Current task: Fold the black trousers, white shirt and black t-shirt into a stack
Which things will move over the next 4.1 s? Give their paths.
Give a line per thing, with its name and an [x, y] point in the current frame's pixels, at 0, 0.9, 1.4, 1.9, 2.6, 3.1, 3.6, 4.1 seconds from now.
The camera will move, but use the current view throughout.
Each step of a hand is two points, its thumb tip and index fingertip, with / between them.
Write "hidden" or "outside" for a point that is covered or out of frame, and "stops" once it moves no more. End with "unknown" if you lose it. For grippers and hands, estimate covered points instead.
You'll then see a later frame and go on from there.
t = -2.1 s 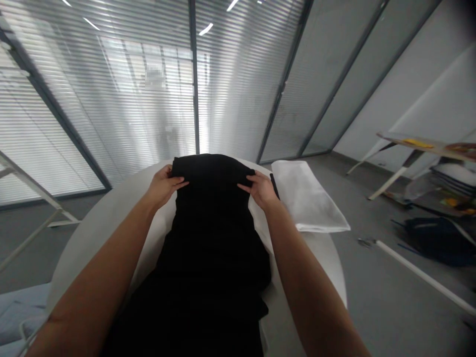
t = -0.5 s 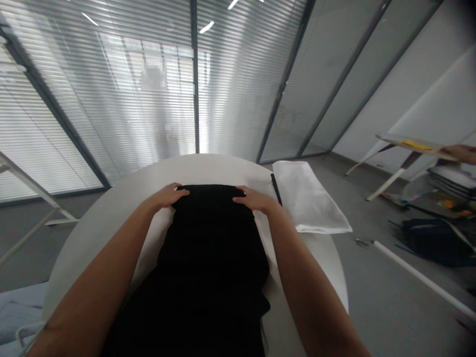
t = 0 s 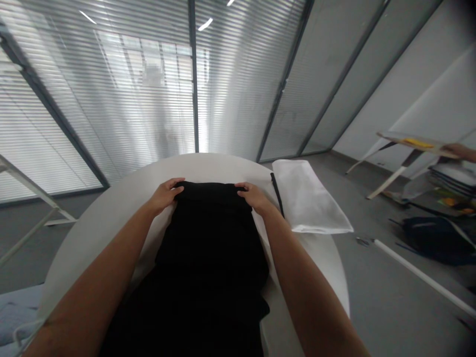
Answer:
black t-shirt: [205, 266] [206, 266] [205, 266] [206, 266] [205, 255] [201, 261] [202, 257] [198, 257]
left hand: [187, 188]/[186, 180] [184, 194]/[188, 182] [185, 191]/[187, 178] [184, 183]/[189, 179] [175, 162]/[170, 144] [186, 189]/[185, 185] [181, 178]/[179, 169] [177, 181]/[175, 169]

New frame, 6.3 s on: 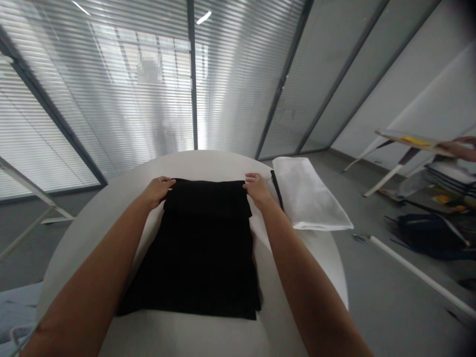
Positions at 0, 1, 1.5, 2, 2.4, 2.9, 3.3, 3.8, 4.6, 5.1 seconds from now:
black t-shirt: [202, 250] [204, 253] [203, 253] [202, 250] [202, 248] [203, 227] [200, 209] [208, 214] stops
left hand: [177, 181]/[176, 183] [202, 193]/[199, 183] [191, 187]/[183, 181] [183, 181]/[182, 182] [181, 187]/[179, 187] [179, 176]/[177, 173] [160, 179]/[155, 177] [199, 185]/[197, 179] [206, 195]/[203, 187] [188, 200]/[183, 186]

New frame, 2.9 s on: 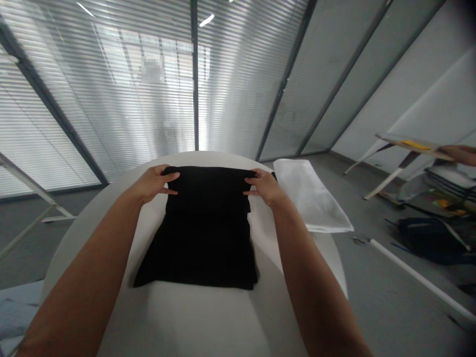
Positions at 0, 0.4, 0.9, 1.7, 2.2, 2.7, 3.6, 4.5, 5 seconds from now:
black t-shirt: [205, 228] [201, 210] [209, 214] [206, 215] [205, 213] [206, 234] [208, 258] [228, 252] [321, 166]
left hand: [182, 176]/[179, 174] [162, 179]/[157, 178] [200, 186]/[199, 180] [207, 195]/[204, 188] [189, 200]/[184, 187] [171, 213]/[168, 208] [164, 211]/[165, 210] [167, 215]/[165, 209] [167, 216]/[166, 208]
right hand: [245, 180]/[246, 174] [252, 201]/[244, 198] [222, 186]/[219, 185] [212, 195]/[214, 188] [224, 196]/[230, 191] [226, 238]/[242, 226] [184, 198]/[192, 193] [222, 178]/[231, 166] [361, 62]/[368, 62]

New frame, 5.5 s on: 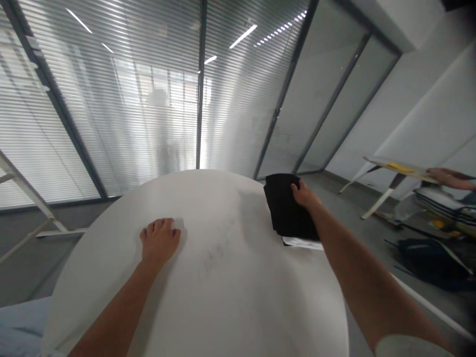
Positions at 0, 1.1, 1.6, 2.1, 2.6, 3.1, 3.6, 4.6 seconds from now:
left hand: [174, 231]/[172, 222] [196, 243]/[194, 225] stops
right hand: [290, 183]/[299, 179] [222, 244]/[223, 227] [223, 244]/[223, 227] unknown

